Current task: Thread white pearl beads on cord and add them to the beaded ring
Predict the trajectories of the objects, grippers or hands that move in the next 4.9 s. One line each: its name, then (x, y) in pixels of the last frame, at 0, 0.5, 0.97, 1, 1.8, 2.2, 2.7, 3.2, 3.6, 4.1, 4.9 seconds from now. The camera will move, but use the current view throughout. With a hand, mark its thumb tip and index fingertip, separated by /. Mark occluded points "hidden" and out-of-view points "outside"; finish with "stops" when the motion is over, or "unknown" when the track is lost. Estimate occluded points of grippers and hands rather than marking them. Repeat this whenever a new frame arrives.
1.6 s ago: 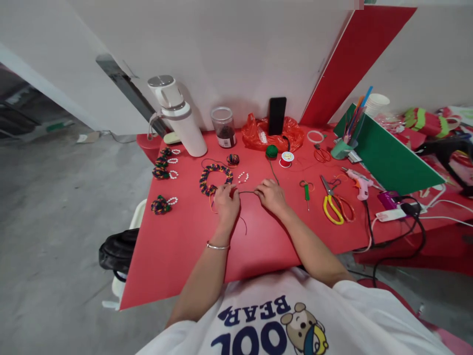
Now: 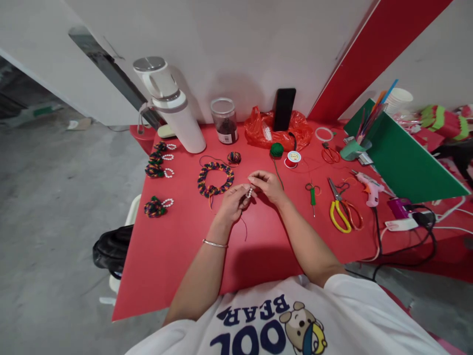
white pearl bead strand: (249, 193) (246, 194) (248, 195) (248, 194) (251, 161) stops
dark multicolored beaded ring: (216, 179) (216, 179) (216, 179) (216, 179) (216, 179) (216, 179) (217, 178) (227, 184) (231, 185) (238, 192) (241, 194)
left hand: (250, 185)/(254, 189) (249, 187)/(250, 190) (250, 187)/(250, 191) (251, 187)/(250, 191) (242, 184)/(240, 177) (243, 186)/(244, 179) (234, 187)/(235, 181) (240, 187)/(243, 184) (214, 181)/(217, 176) (222, 186)/(221, 176) (224, 188)/(225, 185)
right hand: (249, 178)/(250, 180) (247, 179)/(249, 181) (248, 181)/(246, 184) (248, 181)/(246, 184) (249, 155)/(248, 157) (248, 173)/(244, 170) (244, 183)/(241, 181) (255, 197)/(248, 196) (254, 198)/(246, 196) (261, 197)/(256, 199) (258, 200)/(252, 200)

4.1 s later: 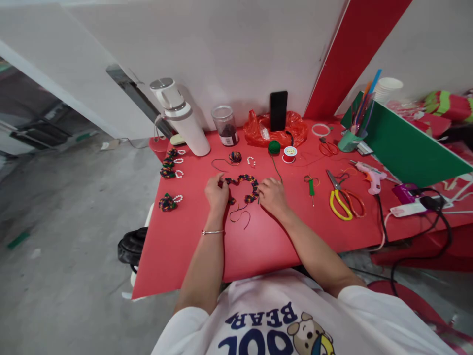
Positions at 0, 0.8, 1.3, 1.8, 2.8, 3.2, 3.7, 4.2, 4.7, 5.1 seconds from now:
left hand: (224, 182)/(224, 173) (226, 183)/(227, 181) (244, 193)/(244, 179) (245, 194)/(240, 177) (247, 199)/(248, 200) (246, 201)/(251, 200) (247, 197)/(249, 200) (245, 194)/(246, 198) (248, 199)/(250, 199) (250, 202)/(254, 199)
right hand: (260, 190)/(256, 192) (257, 193)/(251, 193) (245, 205)/(244, 206) (249, 203)/(247, 203) (256, 200)/(258, 201) (261, 195)/(260, 198) (260, 198)/(259, 199) (263, 203)/(262, 203) (264, 203)/(263, 203) (261, 205)/(256, 204)

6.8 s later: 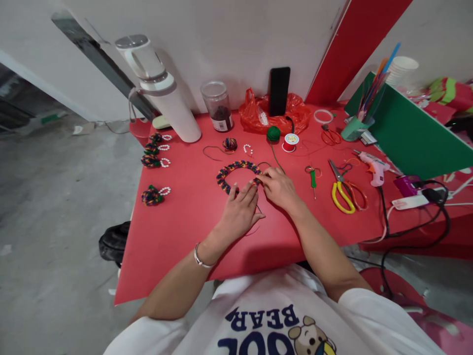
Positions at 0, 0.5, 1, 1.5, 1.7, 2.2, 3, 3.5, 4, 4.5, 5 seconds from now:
left hand: (263, 214)/(260, 194) (265, 218)/(261, 199) (265, 216)/(262, 202) (255, 199)/(259, 197) (243, 189)/(245, 192) (247, 191)/(247, 189) (240, 186)/(241, 178) (246, 190)/(235, 172) (247, 191)/(233, 172) (255, 188)/(256, 170) (256, 190)/(255, 168)
right hand: (263, 181)/(255, 177) (264, 182)/(253, 182) (255, 183)/(253, 181) (254, 186)/(250, 188) (254, 185)/(249, 187) (249, 188)/(249, 188) (250, 187)/(249, 190) (252, 189)/(247, 190) stops

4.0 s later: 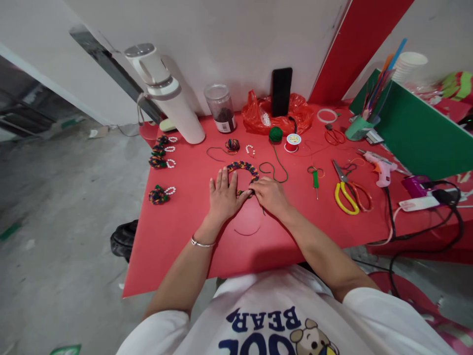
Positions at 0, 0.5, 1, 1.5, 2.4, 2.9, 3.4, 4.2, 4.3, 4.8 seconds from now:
left hand: (249, 191)/(236, 172) (257, 188)/(259, 170) (258, 190)/(257, 169) (256, 188)/(254, 167) (255, 187)/(253, 168) (249, 185)/(255, 172) (249, 185)/(256, 172) (249, 185)/(256, 172) (249, 185)/(255, 171) (247, 182)/(248, 167)

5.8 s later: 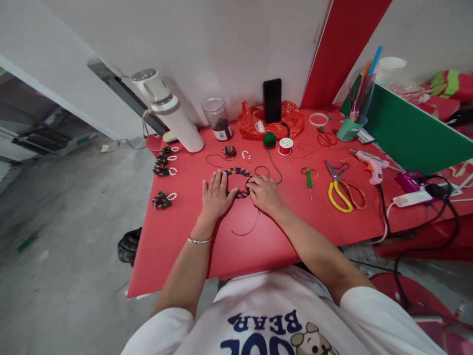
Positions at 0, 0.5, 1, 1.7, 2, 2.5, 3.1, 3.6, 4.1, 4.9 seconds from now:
green yarn strand: (271, 176) (271, 176) (267, 169) (275, 170) (274, 172) (275, 171) (281, 168) (275, 170) (271, 170) (276, 170)
left hand: (236, 188)/(227, 171) (241, 190)/(228, 171) (242, 191)/(231, 172) (242, 191)/(240, 185) stops
right hand: (249, 188)/(245, 187) (250, 188)/(245, 187) (257, 178)/(252, 175) (278, 171)/(276, 170) (295, 161)/(293, 155) (277, 172)/(277, 173) (294, 170)/(294, 168) (274, 176)/(275, 177) (273, 170)/(272, 171) (273, 215)/(269, 213)

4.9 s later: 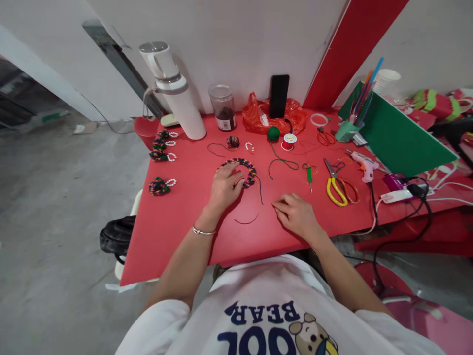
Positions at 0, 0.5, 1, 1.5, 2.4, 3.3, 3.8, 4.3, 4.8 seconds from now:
left hand: (243, 179)/(245, 177) (243, 179)/(246, 177) (245, 179)/(247, 177) (245, 180)/(247, 177) (249, 181)/(251, 178) stops
right hand: (276, 205)/(271, 204) (277, 209)/(272, 205) (281, 208)/(277, 204) (291, 204)/(286, 197) (291, 196)/(286, 192) (291, 193)/(287, 189) (295, 191)/(291, 187) stops

